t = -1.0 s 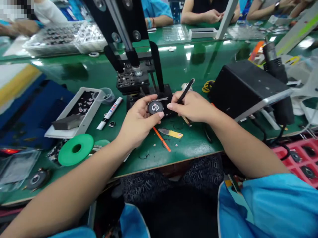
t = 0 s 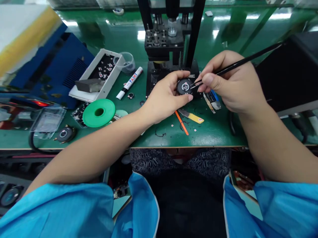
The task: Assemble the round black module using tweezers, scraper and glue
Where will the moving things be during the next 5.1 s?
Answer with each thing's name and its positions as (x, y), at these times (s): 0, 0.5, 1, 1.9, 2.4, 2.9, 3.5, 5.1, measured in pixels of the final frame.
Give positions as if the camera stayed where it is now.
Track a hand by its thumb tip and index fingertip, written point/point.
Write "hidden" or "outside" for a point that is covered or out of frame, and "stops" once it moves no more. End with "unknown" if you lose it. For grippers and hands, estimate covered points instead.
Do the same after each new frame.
round black module: (185, 87) (186, 88) (186, 89) (185, 83) (171, 143) (148, 152) (145, 163) (178, 143)
black tweezers: (236, 65) (229, 68) (228, 70) (233, 58) (196, 114) (203, 124) stops
yellow-handled scraper: (191, 116) (191, 116) (191, 116) (191, 116) (191, 116) (194, 115) (181, 133) (192, 133)
left hand: (192, 100)/(193, 77) (199, 99)/(196, 75) (199, 100)/(196, 76) (201, 95)/(189, 71) (173, 150)/(175, 137) (155, 157)/(148, 144) (150, 167)/(145, 155) (183, 153)/(180, 135)
right hand: (199, 76)/(204, 77) (191, 83)/(200, 83) (192, 83)/(201, 86) (208, 61)/(212, 78) (194, 113)/(200, 112) (201, 118)/(204, 117) (186, 137)/(181, 136) (200, 135)/(178, 130)

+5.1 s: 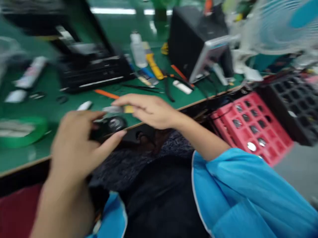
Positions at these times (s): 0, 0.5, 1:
yellow-handled scraper: (124, 109) (128, 122) (128, 121)
left hand: (126, 133)/(114, 116) (124, 132)/(112, 123) (123, 131)/(113, 121)
right hand: (133, 108)/(108, 110) (125, 125)/(119, 124) (125, 125)/(121, 125)

